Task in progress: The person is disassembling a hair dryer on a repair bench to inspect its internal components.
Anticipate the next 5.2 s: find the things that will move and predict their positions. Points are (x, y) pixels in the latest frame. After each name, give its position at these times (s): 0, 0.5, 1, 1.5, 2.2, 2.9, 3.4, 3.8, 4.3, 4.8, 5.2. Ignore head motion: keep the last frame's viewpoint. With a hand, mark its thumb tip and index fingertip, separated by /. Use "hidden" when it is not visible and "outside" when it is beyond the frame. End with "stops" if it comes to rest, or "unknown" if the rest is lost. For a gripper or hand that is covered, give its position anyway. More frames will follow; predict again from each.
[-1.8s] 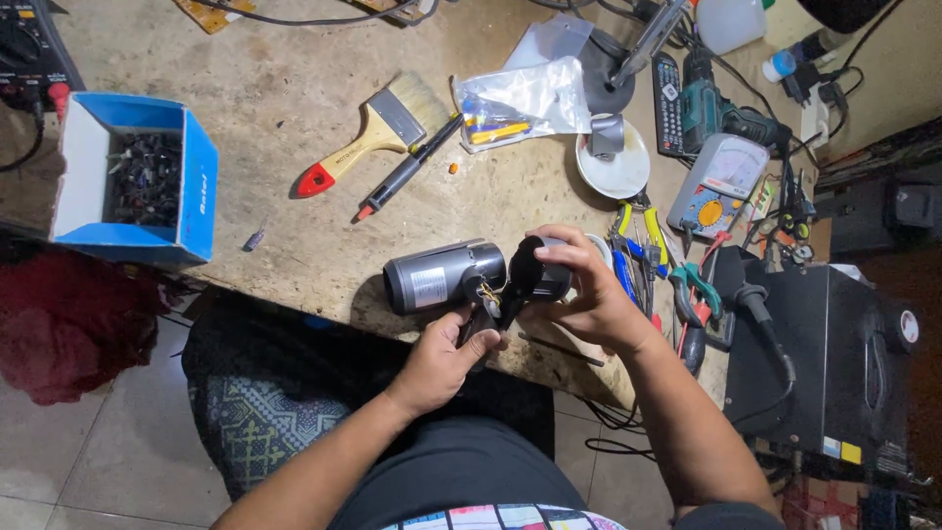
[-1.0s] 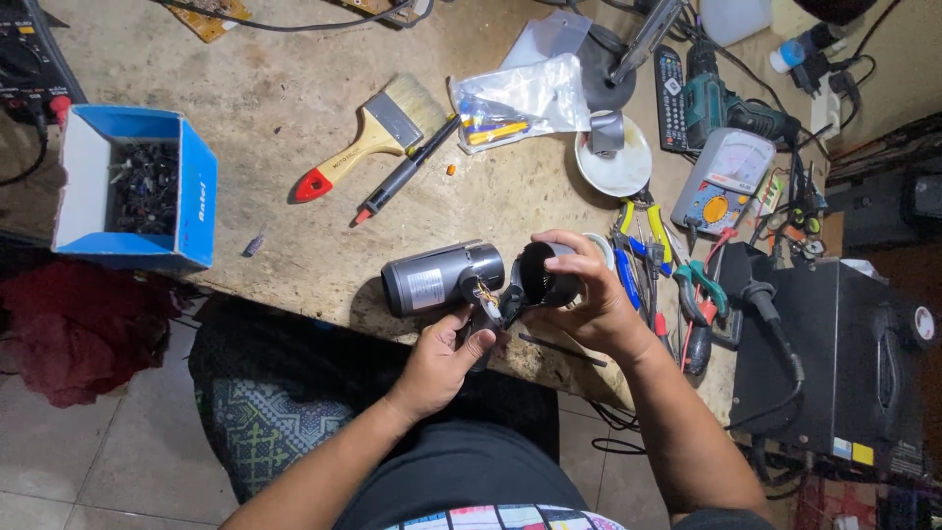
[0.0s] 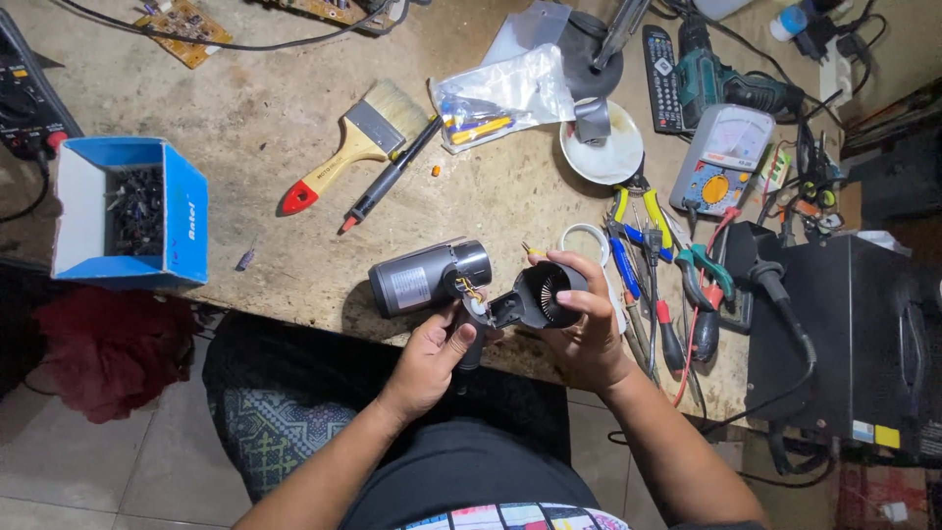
hair dryer rear cover with round grille: (548, 296) (551, 337) (541, 359) (531, 368) (531, 278) (538, 279) (544, 282) (551, 295) (552, 301) (550, 303) (544, 319)
left hand: (475, 318)/(484, 290) (473, 321)/(481, 293) (475, 325)/(483, 296) (475, 326)/(486, 298) (489, 330)/(492, 316) (487, 330)/(497, 316) (483, 330)/(491, 302) stops
right hand: (522, 315)/(557, 298) (527, 353)/(552, 355) (522, 380)/(535, 391) (507, 383)/(519, 405) (521, 315)/(537, 249) (530, 311)/(560, 260) (529, 309)/(565, 268) (532, 320)/(557, 293) (530, 324)/(560, 300) (529, 328)/(551, 290) (525, 341)/(538, 321)

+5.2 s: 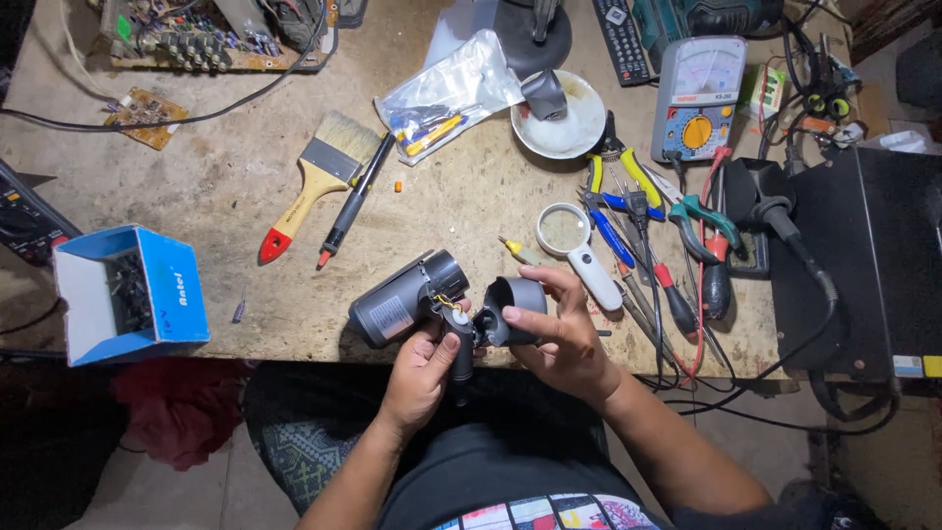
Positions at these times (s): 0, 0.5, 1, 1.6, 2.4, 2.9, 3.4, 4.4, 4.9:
grey hair dryer body with handle: (414, 300) (415, 300) (413, 300) (412, 303) (400, 295) (402, 300) (396, 304) (407, 321) (405, 324)
hair dryer rear cover with round grille: (512, 311) (524, 321) (515, 364) (493, 278) (468, 262) (470, 249) (455, 253) (451, 246) (445, 238)
left hand: (453, 328)/(465, 295) (454, 329)/(464, 298) (454, 331)/(466, 302) (460, 335)/(469, 308) (452, 323)/(454, 322) (467, 327)/(471, 308) (472, 302)/(467, 314) (478, 280)/(461, 192) (473, 268)/(456, 181)
right hand: (502, 335)/(502, 316) (511, 345)/(519, 329) (501, 381)/(499, 400) (498, 307)/(484, 239) (473, 298)/(469, 228) (454, 355)/(469, 316) (451, 326)/(463, 321) (462, 329)/(471, 301) (458, 320)/(470, 290)

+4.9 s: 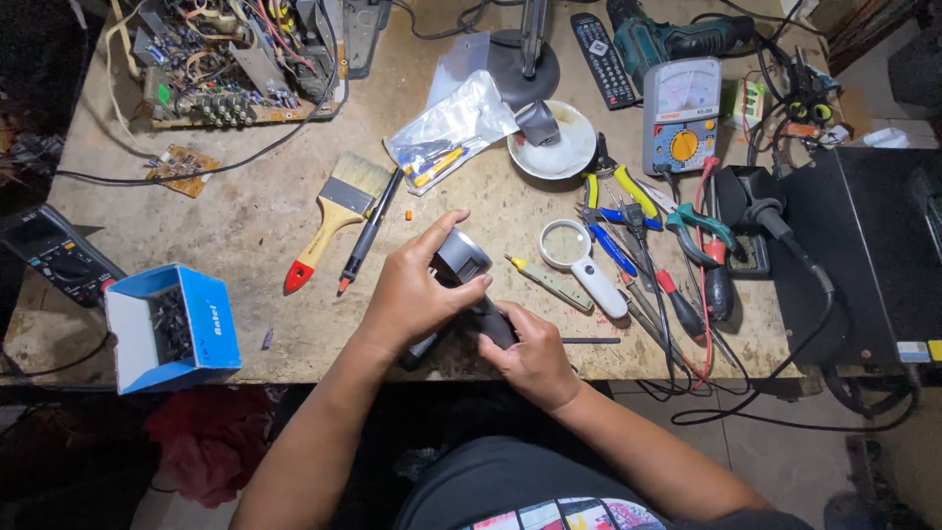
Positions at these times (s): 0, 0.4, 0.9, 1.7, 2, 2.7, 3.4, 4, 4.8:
grey hair dryer body with handle: (428, 342) (441, 339) (428, 334) (431, 341) (438, 341) (434, 336) (437, 331) stops
hair dryer rear cover with round grille: (461, 259) (470, 259) (461, 258) (456, 262) (453, 258) (463, 259) (474, 252) (490, 256) (485, 279)
left hand: (489, 284)/(468, 206) (496, 283)/(472, 210) (489, 287)/(475, 212) (484, 284)/(464, 220) (482, 272)/(449, 216) (489, 278)/(475, 207) (476, 246)/(457, 195) (508, 364)/(483, 325) (500, 336)/(506, 331)
right hand: (478, 336)/(487, 307) (477, 335)/(488, 308) (478, 338)/(488, 309) (483, 335)/(493, 299) (480, 327)/(497, 289) (478, 328)/(486, 293) (482, 325)/(487, 302) (492, 333)/(493, 320) (462, 278)/(463, 248)

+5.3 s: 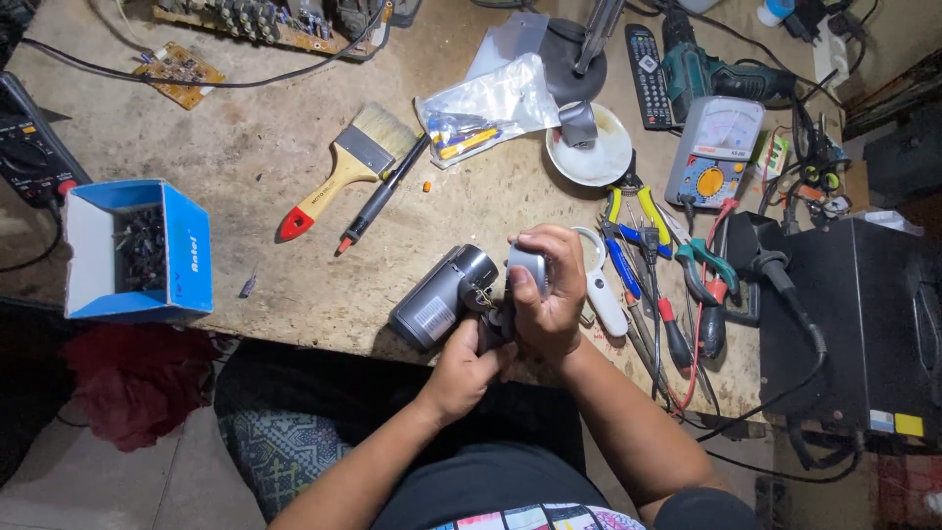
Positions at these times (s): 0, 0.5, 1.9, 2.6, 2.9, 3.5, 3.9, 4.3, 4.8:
grey hair dryer body with handle: (446, 299) (439, 285) (436, 288) (427, 267) (437, 264) (437, 267) stops
hair dryer rear cover with round grille: (525, 274) (548, 227) (556, 233) stops
green-handled needle-nose pliers: (696, 258) (696, 258) (696, 258) (698, 254) (692, 253) (685, 272) (534, 304) (530, 309) (532, 314)
left hand: (515, 347)/(513, 340) (503, 327)/(494, 304) (495, 345)/(469, 336) (469, 317)/(472, 295) (483, 330)/(480, 314) (483, 330)/(481, 313) (483, 330)/(478, 314) (487, 330)/(470, 320) (482, 328)/(459, 325)
right hand: (515, 269)/(521, 241) (529, 238)/(541, 215) (472, 319)/(471, 311) (707, 283)/(709, 273) (679, 277)/(699, 265) (685, 295)/(701, 296) (548, 333)/(576, 327) (544, 336)/(571, 330) (545, 343)/(575, 337)

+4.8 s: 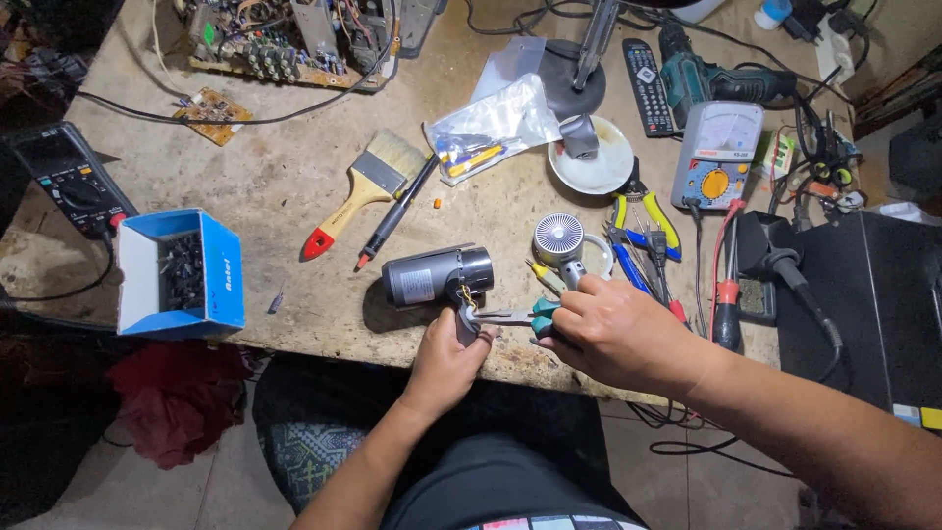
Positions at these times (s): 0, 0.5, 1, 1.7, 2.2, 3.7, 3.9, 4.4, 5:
hair dryer rear cover with round grille: (558, 240) (558, 240) (558, 240) (558, 240) (559, 240) (506, 247) (508, 245) (501, 241) (499, 241)
green-handled needle-nose pliers: (537, 317) (550, 310) (678, 297) (667, 291) (674, 297) stops
left hand: (490, 333)/(469, 331) (492, 333)/(478, 322) (489, 321)/(485, 304) (471, 318)/(490, 297) (464, 306)/(492, 295) (463, 303)/(485, 317) (463, 298)/(486, 318) (470, 304)/(486, 321) (472, 301)/(491, 316)
right hand: (548, 343)/(576, 336) (560, 337)/(588, 327) (663, 313)/(687, 324) (647, 305)/(664, 303) (551, 260)/(576, 208) (514, 233)/(502, 209) (519, 232)/(508, 208) (504, 231)/(497, 210) (494, 238)/(491, 214)

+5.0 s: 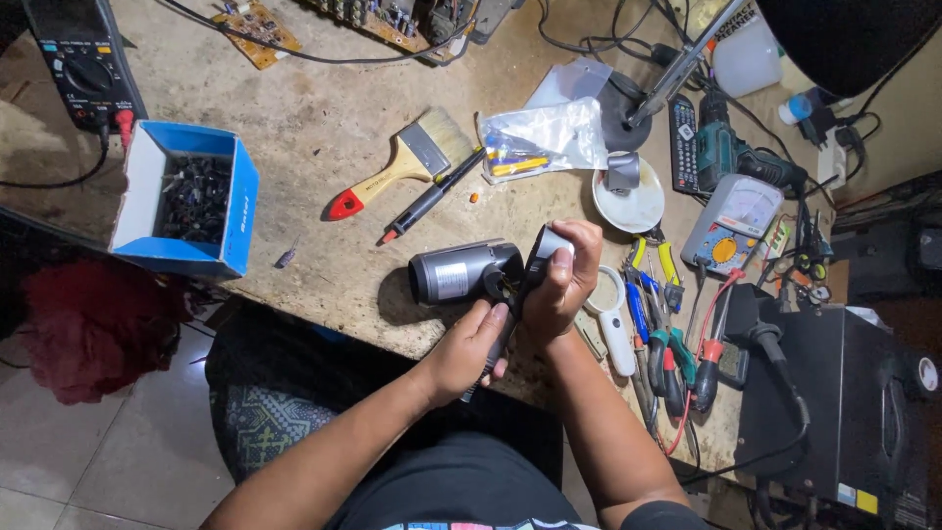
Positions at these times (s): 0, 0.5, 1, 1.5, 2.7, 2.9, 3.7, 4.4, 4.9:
grey hair dryer body with handle: (467, 275) (466, 270) (468, 272) (469, 270) (480, 280) (486, 279) (475, 277) (477, 280) (495, 279)
hair dryer rear cover with round grille: (549, 255) (546, 255) (544, 256) (543, 255) (536, 258) (535, 248) (520, 252) (532, 260) (551, 267)
left hand: (503, 306)/(514, 325) (513, 317)/(506, 319) (521, 323)/(506, 302) (505, 310)/(510, 323) (522, 308)/(546, 310) (538, 305)/(556, 341) (538, 305)/(537, 319) (512, 319)/(510, 348) (485, 310)/(511, 225)
right hand: (562, 253)/(557, 227) (563, 243)/(560, 228) (565, 240)/(563, 225) (569, 249)/(558, 224) (529, 310)/(500, 322) (527, 313)/(496, 328) (527, 303)/(501, 334) (525, 330)/(508, 320) (521, 338)/(514, 322)

